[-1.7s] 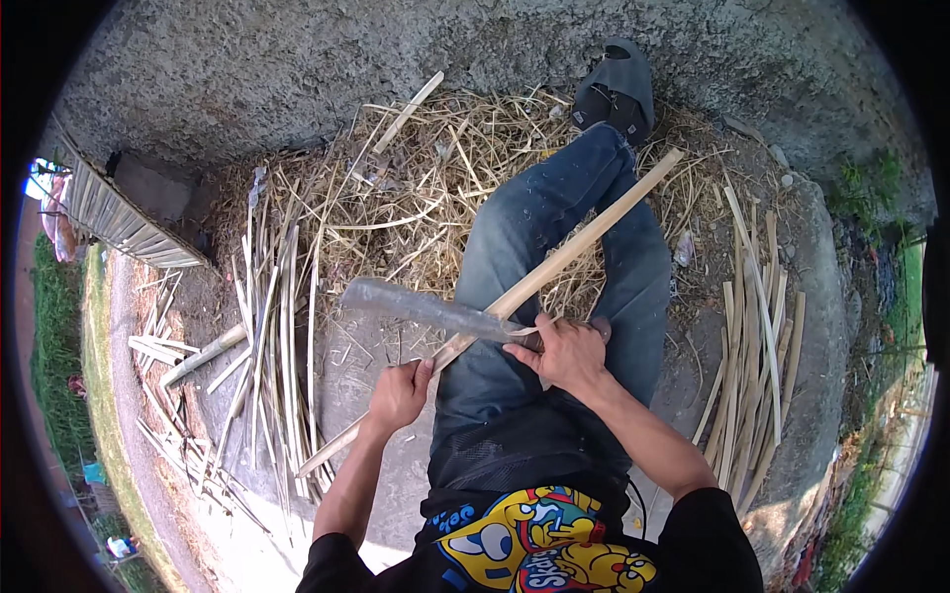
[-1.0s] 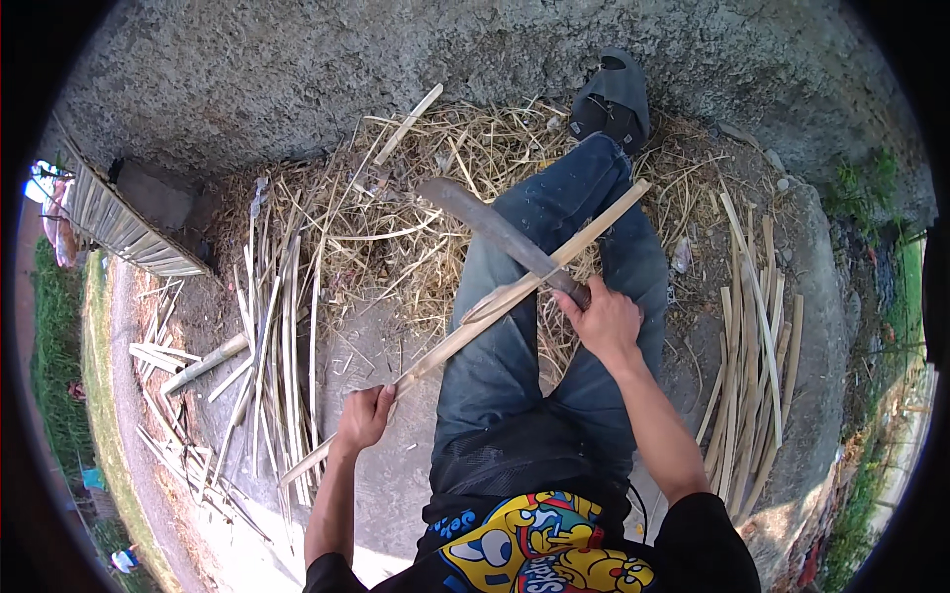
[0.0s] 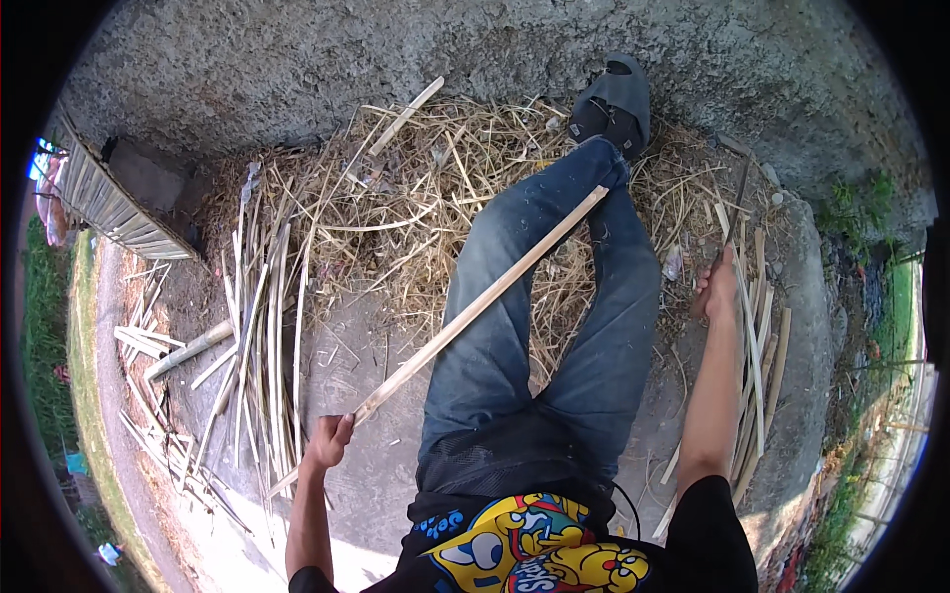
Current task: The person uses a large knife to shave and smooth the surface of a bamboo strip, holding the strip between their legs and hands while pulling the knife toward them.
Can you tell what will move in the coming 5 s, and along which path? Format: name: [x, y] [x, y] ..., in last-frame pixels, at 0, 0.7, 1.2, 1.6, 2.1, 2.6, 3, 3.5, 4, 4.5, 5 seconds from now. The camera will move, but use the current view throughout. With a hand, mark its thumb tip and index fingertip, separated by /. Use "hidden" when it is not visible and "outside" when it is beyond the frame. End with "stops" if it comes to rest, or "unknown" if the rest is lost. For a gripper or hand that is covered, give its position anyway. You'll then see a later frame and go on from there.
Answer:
large knife with wooden handle: [730, 230] [566, 216] [631, 183] [733, 255] [698, 327] [472, 309] [569, 200] [460, 283] [668, 173] [585, 214] [522, 237]
flat tan bamboo strip: [438, 342] [456, 318] [465, 336] [454, 328] [468, 307] [480, 324] [443, 345] [465, 317] [424, 336] [456, 310] [454, 327]
left hand: [348, 411]/[342, 436] [381, 372]/[369, 400] [365, 403]/[357, 433] [363, 396]/[355, 413] [384, 370]/[378, 381] [432, 359]/[420, 378] [386, 392]/[377, 411] [406, 365]/[397, 383] [330, 408]/[329, 424] [374, 369]/[369, 382] [380, 384]/[374, 396]
right hand: [729, 242]/[708, 264] [589, 276]/[608, 296] [639, 229]/[649, 257] [741, 246]/[725, 255] [714, 292]/[717, 304] [521, 361]/[540, 364] [572, 255]/[593, 271] [506, 327]/[540, 325] [667, 210]/[674, 237] [612, 269]/[612, 281] [565, 289]/[586, 284]

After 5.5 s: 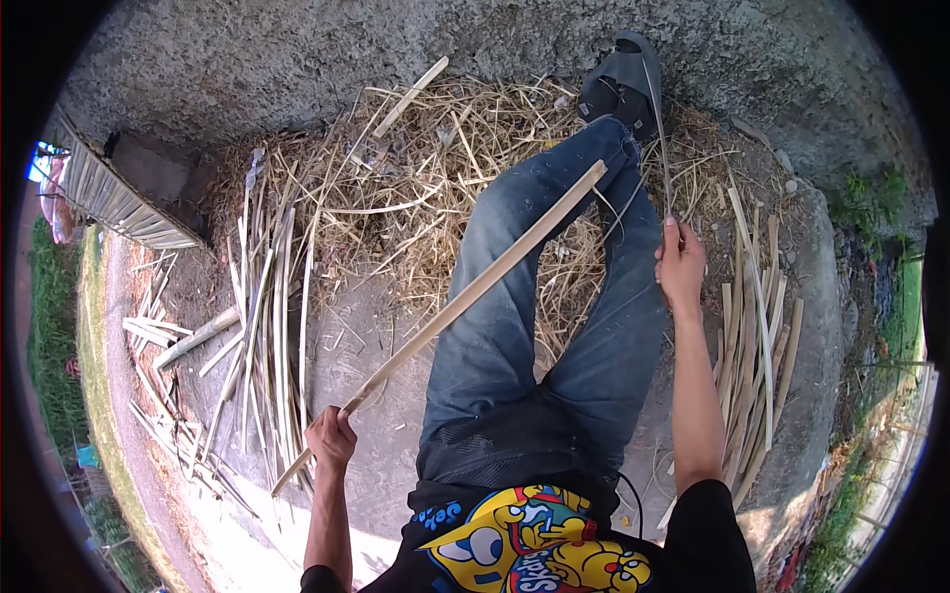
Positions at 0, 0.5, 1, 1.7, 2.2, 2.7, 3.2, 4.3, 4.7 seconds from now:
large knife with wooden handle: [663, 160] [592, 175] [711, 233] [720, 396] [727, 381] [726, 382] [722, 379] [543, 210] [664, 69]
flat tan bamboo strip: [435, 326] [418, 343] [376, 303] [288, 289] hidden hidden hidden hidden hidden
long pale bamboo strip: hidden hidden hidden [723, 348] [723, 348] [716, 352] [709, 369] [501, 236] [590, 115]
left hand: [341, 405]/[340, 416] [316, 401]/[312, 420] [304, 401]/[307, 421] [299, 341]/[277, 325] [326, 335]/[313, 312] [330, 347]/[319, 326] [344, 342]/[337, 322] [539, 328]/[534, 286] [640, 355]/[641, 321]
right hand: [667, 217]/[660, 234] [624, 228]/[636, 231] [712, 246]/[702, 259] [700, 410]/[705, 410] [704, 404]/[705, 406] [708, 410]/[711, 411] [707, 421]/[710, 423] [618, 326]/[631, 303] [637, 256]/[656, 236]

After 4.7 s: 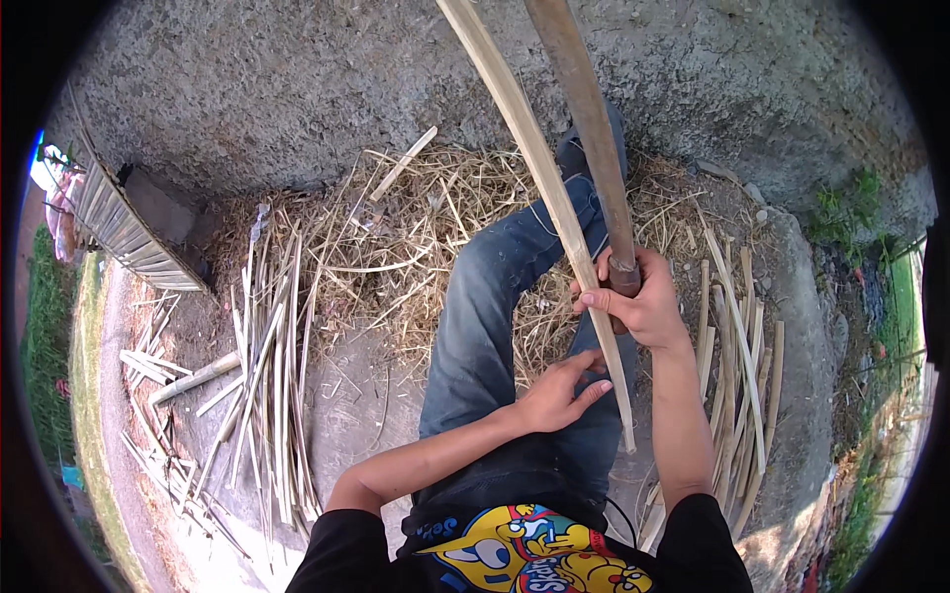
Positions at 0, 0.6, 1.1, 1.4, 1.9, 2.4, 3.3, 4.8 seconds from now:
large knife with wooden handle: [597, 133] [863, 139] [699, 239] [627, 260] [607, 294] [498, 278] [624, 213] [661, 207]
long pale bamboo strip: [546, 178] [703, 168] [589, 209] [603, 258] [526, 295] [500, 305] [474, 329] [458, 349]
left hand: [606, 379]/[606, 350] [613, 268]/[608, 232] [479, 358]/[463, 338] [431, 333]/[398, 289] [425, 378]/[417, 374] [431, 376]/[423, 376] [395, 411]/[386, 417] [380, 430]/[366, 445]
right hand: [584, 288]/[601, 270] [821, 72]/[832, 84] [660, 198]/[674, 199] [552, 265]/[566, 259] [573, 290]/[582, 299] [536, 339]/[558, 335] [636, 252]/[643, 277] [660, 234]/[666, 257]

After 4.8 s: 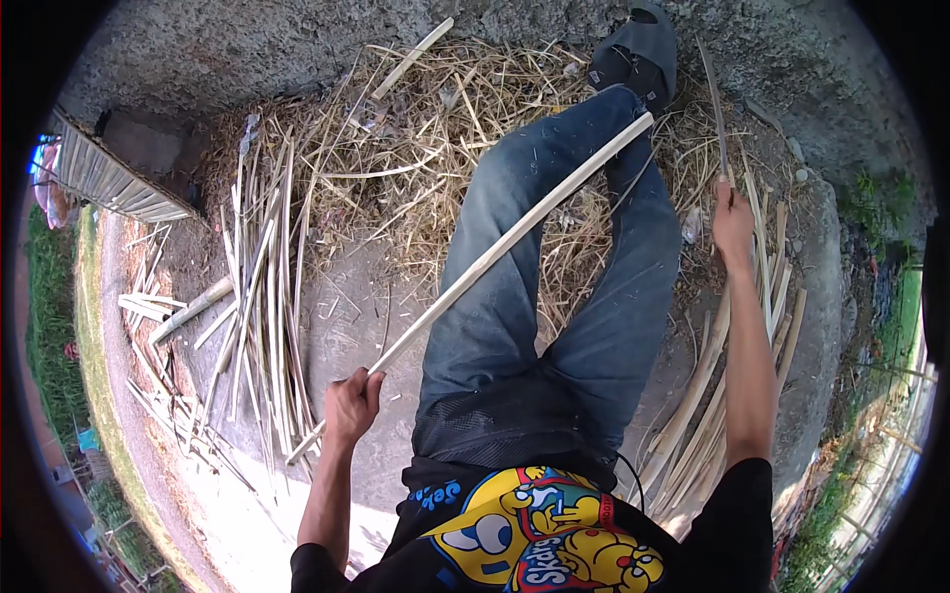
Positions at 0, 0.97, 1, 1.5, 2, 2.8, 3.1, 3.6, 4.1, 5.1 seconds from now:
large knife with wooden handle: [721, 141] [640, 121] [625, 125] [542, 166] [523, 179] [584, 135] [514, 240] [693, 117] [479, 274] [643, 101]
long pale bamboo strip: [472, 274] [485, 272] [490, 269] [502, 271] [506, 274] [499, 289] [505, 283] [512, 277] [505, 278] [521, 274]
left hand: [379, 367]/[363, 385] [388, 359]/[370, 396] [393, 358]/[374, 395] [422, 349]/[402, 383] [419, 369]/[400, 396] [388, 390]/[375, 419] [385, 389]/[375, 414] [394, 391]/[383, 419] [407, 389]/[392, 419] [407, 388]/[390, 416]
right hand: [718, 171]/[718, 197] [652, 165]/[658, 193] [638, 179]/[646, 203] [564, 219]/[585, 231] [558, 226]/[584, 232] [606, 190]/[628, 203] [574, 250]/[603, 232] [703, 178]/[700, 204] [525, 305]/[554, 283] [661, 165]/[676, 186]

